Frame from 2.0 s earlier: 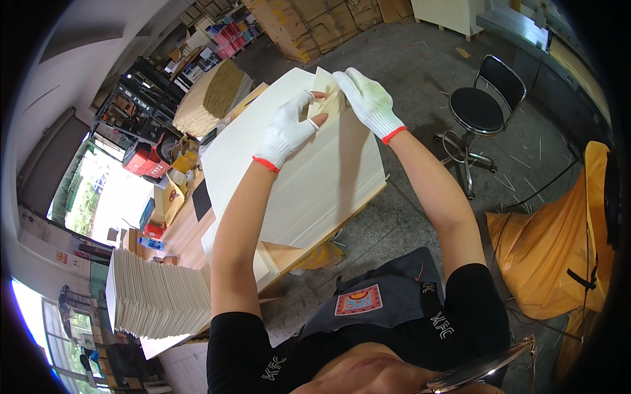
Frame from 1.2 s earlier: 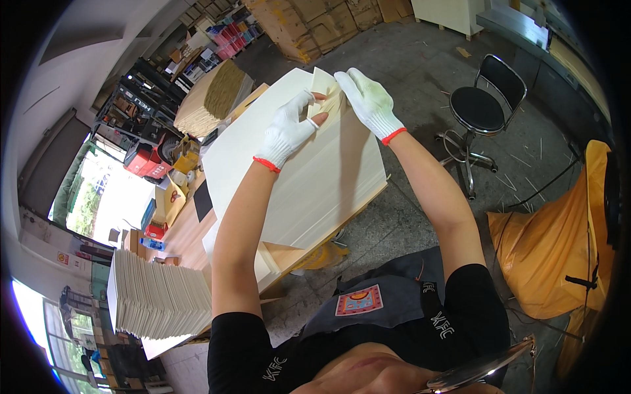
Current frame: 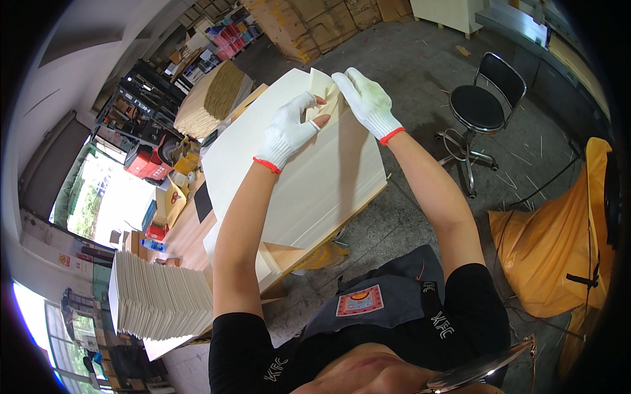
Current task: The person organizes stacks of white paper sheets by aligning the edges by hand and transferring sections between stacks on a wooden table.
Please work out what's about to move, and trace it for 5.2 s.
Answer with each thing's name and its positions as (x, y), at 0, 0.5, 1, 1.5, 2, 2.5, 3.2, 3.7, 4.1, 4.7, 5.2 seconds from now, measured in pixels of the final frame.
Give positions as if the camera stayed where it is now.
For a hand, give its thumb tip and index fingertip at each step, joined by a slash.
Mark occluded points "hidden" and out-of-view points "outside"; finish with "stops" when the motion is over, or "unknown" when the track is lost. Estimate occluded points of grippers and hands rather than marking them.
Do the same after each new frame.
left hand: (324, 117)/(320, 104) (316, 107)/(320, 100) (326, 118)/(320, 103) (324, 115)/(323, 105) (318, 108)/(322, 99) (322, 112)/(324, 103) (312, 109)/(318, 97) (314, 109)/(322, 98) (327, 116)/(323, 100) (326, 117)/(323, 102) (321, 111)/(323, 98)
right hand: (337, 75)/(347, 88) (337, 76)/(347, 88) (338, 76)/(347, 87) (337, 77)/(347, 88) (335, 77)/(346, 87) (335, 79)/(346, 89) (343, 95)/(365, 97) (334, 80)/(345, 91) stops

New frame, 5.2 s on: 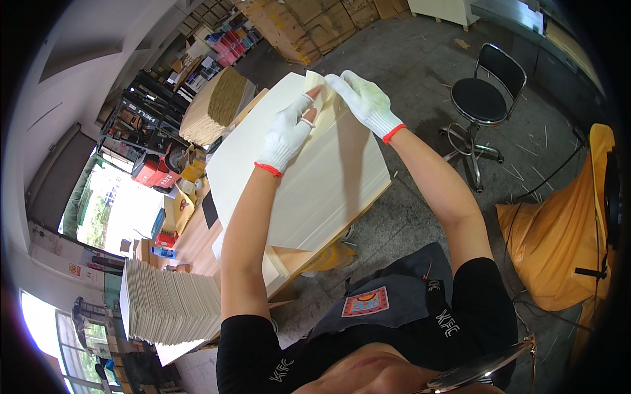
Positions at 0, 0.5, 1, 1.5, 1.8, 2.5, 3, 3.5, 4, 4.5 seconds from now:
left hand: (317, 113)/(319, 101) (323, 121)/(320, 105) (320, 120)/(320, 106) (322, 120)/(320, 108) (322, 121)/(321, 107) (320, 120)/(323, 108) (317, 117)/(322, 108) (323, 123)/(319, 107) (313, 118)/(316, 89) (285, 120)/(279, 99)
right hand: (331, 79)/(345, 93) (333, 80)/(342, 90) (331, 80)/(345, 91) (333, 81)/(344, 91) (332, 81)/(343, 91) (332, 81)/(344, 92) (330, 89)/(344, 92) (333, 82)/(343, 94) (327, 137)/(336, 109) (337, 153)/(315, 119)

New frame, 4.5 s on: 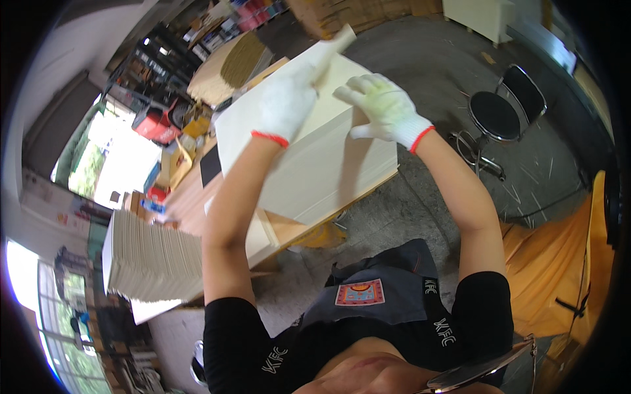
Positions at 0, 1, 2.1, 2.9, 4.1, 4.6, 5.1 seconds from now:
sheaf of white paper sheets: (266, 103) (153, 185) (215, 229) (218, 232) (224, 226) (230, 224) (219, 211)
left hand: (313, 86)/(311, 65) (128, 194)/(122, 187) (234, 267)/(227, 257) (237, 272)/(233, 267) (236, 277)/(233, 273) (234, 277)/(231, 271) (208, 206)/(202, 193)
right hand: (358, 130)/(342, 92) (243, 201)/(226, 151) (249, 233)/(264, 209) (281, 242)/(267, 233) (283, 246)/(267, 239) (279, 246)/(265, 239) (314, 239)/(312, 229)

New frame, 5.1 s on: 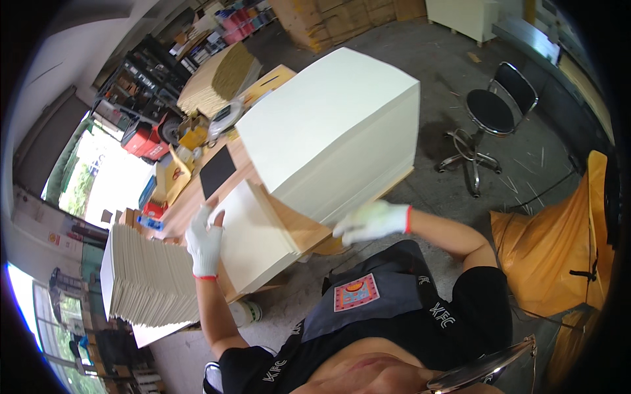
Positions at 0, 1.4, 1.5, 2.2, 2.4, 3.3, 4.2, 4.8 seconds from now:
sheaf of white paper sheets: (317, 110) (296, 111) stops
left hand: (224, 217)/(216, 202) (380, 94)/(374, 78) (378, 93)/(372, 77) (376, 88)/(375, 74) (377, 92)/(374, 78) (379, 95)/(373, 82) (376, 86)/(377, 78) (379, 93)/(375, 83)
right hand: (346, 241)/(339, 232) (395, 60)/(397, 77) stops

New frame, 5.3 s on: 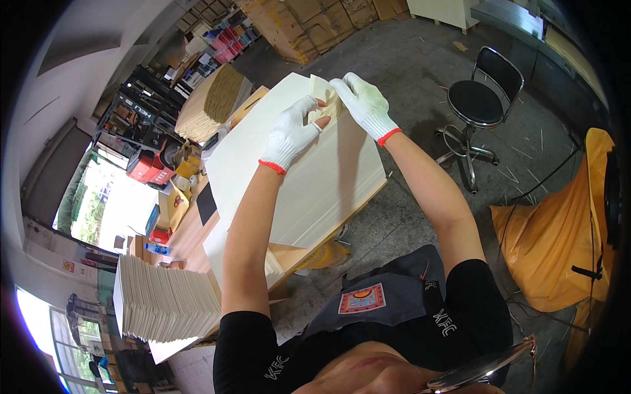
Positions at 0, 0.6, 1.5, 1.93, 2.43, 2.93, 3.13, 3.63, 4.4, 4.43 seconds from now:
left hand: (326, 120)/(319, 107) (326, 122)/(319, 106) (321, 120)/(321, 99) (309, 109)/(318, 103) (324, 118)/(319, 104) (315, 111)/(320, 100) (322, 117)/(320, 105) stops

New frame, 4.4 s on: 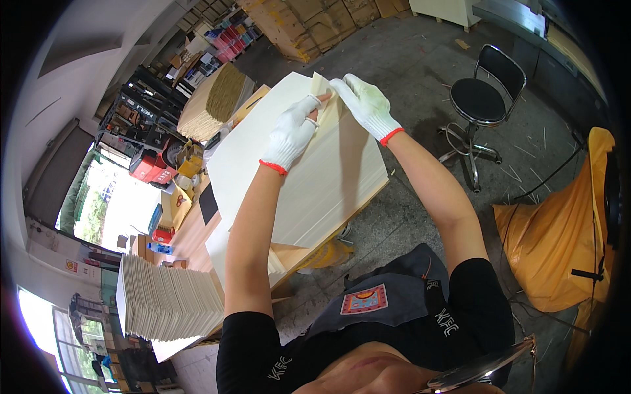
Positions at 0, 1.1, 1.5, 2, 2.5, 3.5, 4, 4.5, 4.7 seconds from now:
sheaf of white paper sheets: (257, 143) (259, 142) (258, 142) (259, 142) (259, 141) (209, 166) (169, 219) (164, 260) (186, 247)
left hand: (325, 115)/(323, 103) (321, 116)/(325, 105) (327, 120)/(323, 105) (324, 119)/(322, 108) (329, 123)/(326, 105) (180, 121)/(178, 117) (144, 243)/(140, 233) (166, 270)/(162, 256) (178, 258)/(152, 254)
right hand: (336, 82)/(347, 95) (336, 82)/(348, 95) (336, 83)/(348, 95) (336, 84)/(347, 94) (339, 84)/(348, 93) (333, 149)/(321, 119) (270, 214)/(249, 173) (215, 259)/(190, 254) (213, 242)/(202, 225)

